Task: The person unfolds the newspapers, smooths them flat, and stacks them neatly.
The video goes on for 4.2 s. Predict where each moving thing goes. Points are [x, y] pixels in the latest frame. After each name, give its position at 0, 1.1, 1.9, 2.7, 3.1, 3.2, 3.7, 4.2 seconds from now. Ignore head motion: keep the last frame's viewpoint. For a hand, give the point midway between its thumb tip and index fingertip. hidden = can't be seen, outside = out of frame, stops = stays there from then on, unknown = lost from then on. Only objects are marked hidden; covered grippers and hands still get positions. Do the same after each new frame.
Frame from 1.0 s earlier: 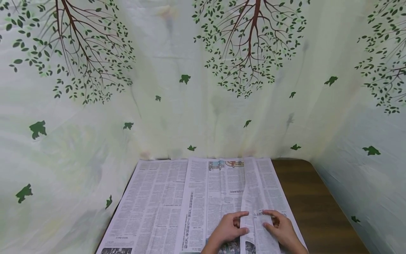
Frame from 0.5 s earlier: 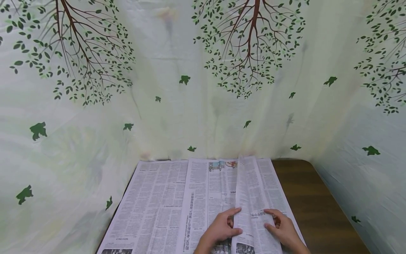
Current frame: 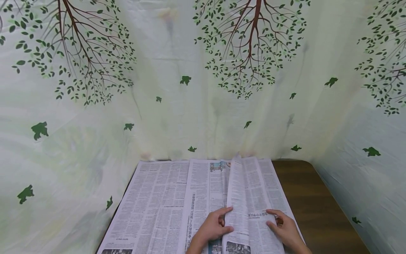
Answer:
printed newspaper sheet: [251, 206] [246, 205] [238, 205] [232, 205] [227, 205] [226, 205] [221, 206] [215, 206]
left hand: [227, 218] [212, 216] [192, 216] [179, 217] [173, 218] [172, 218] [162, 220] [150, 221]
right hand: [261, 217] [272, 216] [275, 217] [279, 216] [281, 216] stops

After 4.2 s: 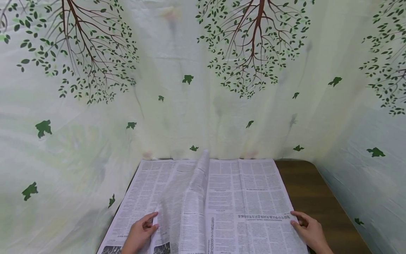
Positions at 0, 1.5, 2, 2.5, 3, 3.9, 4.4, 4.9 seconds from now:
printed newspaper sheet: [217, 205] [209, 205] [208, 205] stops
left hand: [152, 219] [123, 223] [119, 221] [116, 222] [117, 222] [119, 220] [118, 222] [125, 216]

